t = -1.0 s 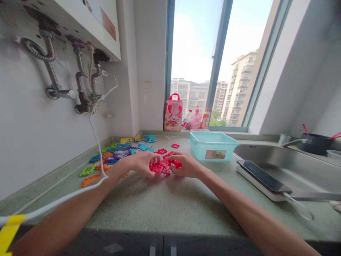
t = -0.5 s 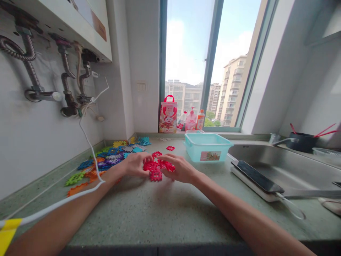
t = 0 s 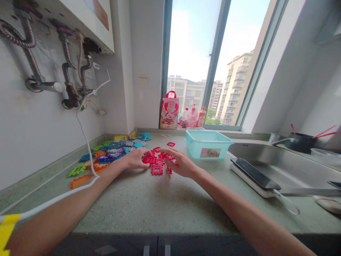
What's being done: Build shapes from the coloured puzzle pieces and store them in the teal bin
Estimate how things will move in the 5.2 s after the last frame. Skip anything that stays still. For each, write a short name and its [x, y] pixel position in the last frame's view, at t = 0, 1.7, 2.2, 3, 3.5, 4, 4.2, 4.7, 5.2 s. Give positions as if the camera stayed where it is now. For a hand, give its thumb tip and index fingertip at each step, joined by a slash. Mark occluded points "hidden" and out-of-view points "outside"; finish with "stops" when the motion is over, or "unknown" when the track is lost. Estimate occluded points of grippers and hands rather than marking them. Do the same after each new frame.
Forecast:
bunch of red puzzle pieces: [168, 158] [173, 164] [173, 164] [171, 165] [172, 166] [178, 160] [178, 162] [177, 161] [177, 153]
small stack of red puzzle pieces: [149, 159] [151, 162] [151, 162] [151, 162] [150, 161] [148, 162] [143, 167] [146, 165] [149, 163]
right hand: [165, 160]/[158, 152] [168, 156]/[166, 147] [168, 157]/[164, 149] [168, 170]/[165, 171] [172, 170]/[164, 168] [178, 163]/[173, 158] [178, 166]/[173, 163] [177, 167]/[172, 164] [175, 157]/[172, 150]

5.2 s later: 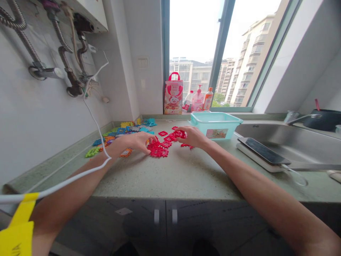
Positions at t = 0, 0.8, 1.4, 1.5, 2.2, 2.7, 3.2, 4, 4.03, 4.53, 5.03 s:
bunch of red puzzle pieces: [180, 134] [169, 140] [172, 143] [173, 143] [175, 135] [168, 143] [169, 143] [166, 150] [167, 148] [161, 150] [196, 115]
left hand: [148, 153]/[153, 146] [154, 157]/[160, 151] [154, 152]/[164, 143] [154, 153]/[163, 144] [158, 151]/[160, 145] [159, 153]/[166, 136] [154, 149]/[161, 137] [159, 152]/[164, 144] [160, 151]/[164, 144] [155, 138]/[157, 136] [154, 139]/[154, 136]
right hand: [178, 138]/[175, 132] [167, 145]/[165, 138] [171, 148]/[167, 143] [171, 147]/[169, 143] [172, 139]/[170, 132] [163, 148]/[161, 142] [168, 148]/[165, 144] [165, 159]/[159, 150] [164, 156]/[160, 148] [161, 156]/[158, 148] [194, 120]/[192, 115]

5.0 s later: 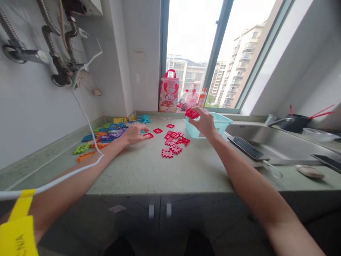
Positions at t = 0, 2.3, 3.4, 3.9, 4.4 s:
left hand: [151, 136]/[150, 133] [146, 135]/[148, 131] [146, 134]/[150, 122] [155, 138]/[161, 132] [162, 144]/[169, 140]

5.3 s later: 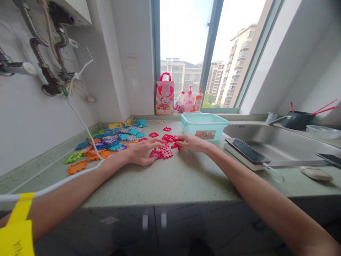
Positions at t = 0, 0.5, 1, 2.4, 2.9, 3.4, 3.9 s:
red puzzle piece: [176, 144] [178, 143] [181, 159] [179, 156] [171, 150] hidden hidden
left hand: [155, 158]/[167, 150] [162, 161]/[166, 159] [163, 165]/[166, 164] [164, 162]/[159, 157] [157, 163]/[161, 156] [157, 162]/[163, 157] [159, 161]/[166, 158]
right hand: [177, 142]/[182, 146] [175, 145]/[179, 146] [170, 159]/[173, 157] [183, 161]/[181, 156] [177, 149]/[174, 145] [174, 144]/[171, 144] [171, 155]/[169, 153]

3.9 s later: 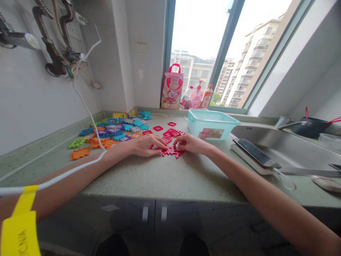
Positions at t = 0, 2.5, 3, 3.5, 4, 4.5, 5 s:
left hand: [163, 154]/[171, 152] [162, 150]/[168, 147] [161, 149]/[168, 144] [148, 133]/[151, 135] [150, 138]/[153, 138] [148, 141]/[150, 136] [149, 141]/[151, 138]

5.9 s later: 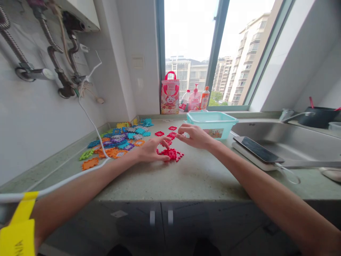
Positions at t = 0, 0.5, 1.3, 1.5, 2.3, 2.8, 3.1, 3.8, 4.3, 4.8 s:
red puzzle piece: [152, 152] [152, 152] [162, 151] [161, 150] [156, 149] [156, 149] [157, 150] [157, 151] [153, 150] [159, 141]
left hand: [170, 158]/[172, 143] [152, 156]/[154, 145] [168, 163]/[169, 149] [166, 155]/[166, 149] [162, 156]/[166, 153] [163, 158]/[165, 155] [163, 158]/[162, 157] [164, 160]/[164, 155] [153, 156]/[156, 147] [160, 142]/[158, 139]
right hand: [176, 136]/[179, 138] [173, 162]/[173, 154] [180, 142]/[180, 140] [174, 146]/[174, 145] [171, 151]/[173, 150] [171, 156]/[169, 152] [172, 156]/[169, 154] [174, 150]/[170, 147] [178, 150]/[175, 147] [182, 145]/[179, 144]

